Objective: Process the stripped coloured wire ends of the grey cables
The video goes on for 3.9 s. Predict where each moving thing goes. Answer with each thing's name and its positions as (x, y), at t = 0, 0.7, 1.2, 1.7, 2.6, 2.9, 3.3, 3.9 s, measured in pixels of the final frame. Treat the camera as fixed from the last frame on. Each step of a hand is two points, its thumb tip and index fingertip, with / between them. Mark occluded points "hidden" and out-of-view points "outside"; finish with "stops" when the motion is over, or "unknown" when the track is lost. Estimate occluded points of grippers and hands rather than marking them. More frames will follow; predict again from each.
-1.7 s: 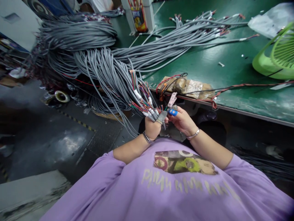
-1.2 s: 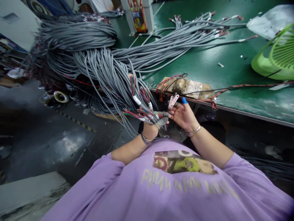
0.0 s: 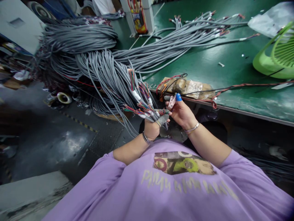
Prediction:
bunch of grey cables with stripped coloured ends: (150, 113) (149, 115) (154, 114) (151, 114) (160, 116) (154, 115) (156, 115) (147, 113)
left hand: (168, 115)/(167, 112) (166, 118)/(165, 115) (171, 122)/(169, 115) (166, 121)/(168, 119) (174, 127)/(167, 125) (171, 122)/(164, 125) (172, 121)/(166, 123) (164, 114)/(161, 118)
right hand: (178, 91)/(169, 100) (183, 95)/(176, 104) (173, 122)/(170, 117) (169, 117)/(171, 116) (164, 118)/(168, 118) (176, 106)/(178, 110) (165, 118)/(168, 117) (164, 123)/(167, 122)

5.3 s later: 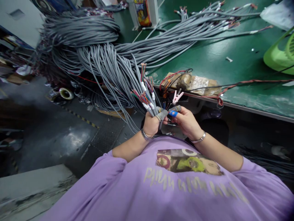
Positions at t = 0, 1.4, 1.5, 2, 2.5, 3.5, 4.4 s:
bunch of grey cables with stripped coloured ends: (152, 108) (162, 101) (162, 101) (161, 101) (158, 103) (155, 104) (157, 102)
left hand: (168, 110)/(165, 115) (177, 111)/(170, 112) (177, 110)/(170, 112) (176, 112)/(170, 114) (175, 111)/(169, 115) stops
right hand: (170, 112)/(172, 113) (182, 86)/(174, 94) (182, 85)/(174, 95) (186, 85)/(174, 96) (184, 87)/(173, 97) (181, 89)/(175, 95) (183, 87)/(175, 95)

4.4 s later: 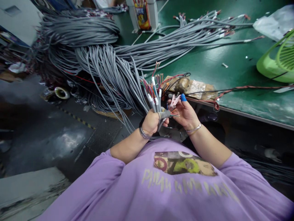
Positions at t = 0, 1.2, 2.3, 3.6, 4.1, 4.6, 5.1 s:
bunch of grey cables with stripped coloured ends: (155, 105) (154, 108) (155, 108) (151, 111) (156, 113) (154, 111) (154, 111)
left hand: (173, 112)/(167, 116) (171, 111)/(167, 117) (171, 109)/(168, 114) (167, 114)/(163, 118) (172, 119)/(167, 122) (170, 113)/(167, 118) (170, 116)/(167, 119)
right hand: (181, 91)/(173, 98) (180, 90)/(173, 98) (182, 90)/(169, 100) (183, 93)/(171, 103) (168, 113)/(169, 115) (171, 114)/(170, 113) (166, 111)/(169, 114)

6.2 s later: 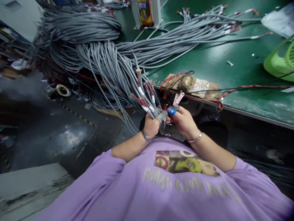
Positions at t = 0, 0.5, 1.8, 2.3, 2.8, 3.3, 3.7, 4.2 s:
bunch of grey cables with stripped coloured ends: (152, 110) (154, 110) (159, 102) (160, 103) (157, 105) stops
left hand: (167, 111)/(166, 115) (170, 115)/(166, 119) (177, 110)/(172, 114) (177, 112)/(172, 116) (176, 109)/(171, 114) stops
right hand: (169, 110)/(170, 111) (172, 110)/(171, 107) (185, 86)/(174, 98) (187, 87)/(176, 98) (184, 89)/(175, 97) stops

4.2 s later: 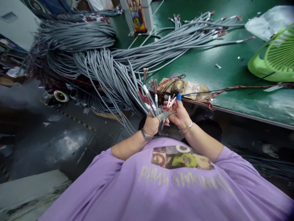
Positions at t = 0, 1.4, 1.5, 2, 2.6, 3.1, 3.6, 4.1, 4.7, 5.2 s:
bunch of grey cables with stripped coloured ends: (153, 108) (153, 109) (153, 109) (151, 112) (151, 110) (152, 111) (148, 112) (151, 109) stops

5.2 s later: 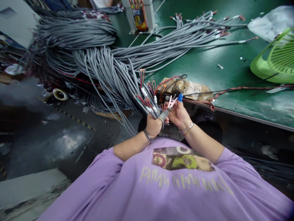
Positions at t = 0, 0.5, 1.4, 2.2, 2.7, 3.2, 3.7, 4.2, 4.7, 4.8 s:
bunch of grey cables with stripped coloured ends: (153, 109) (148, 112) (161, 115) (146, 113) (153, 111) (154, 111) (153, 112) (149, 108) (152, 110) (153, 112)
left hand: (168, 110)/(166, 116) (164, 111)/(162, 117) (174, 121)/(169, 122) (164, 113)/(163, 116) (170, 110)/(167, 114) (171, 112)/(168, 116) (169, 113)/(166, 118) (166, 111)/(164, 117) (168, 114)/(165, 118) (168, 115)/(165, 120)
right hand: (181, 92)/(169, 101) (175, 94)/(170, 102) (166, 114)/(168, 114) (175, 101)/(171, 108) (180, 91)/(169, 101) (177, 92)/(170, 99) (183, 91)/(170, 101) (178, 94)/(170, 101) (167, 112)/(168, 114) (165, 114)/(169, 115)

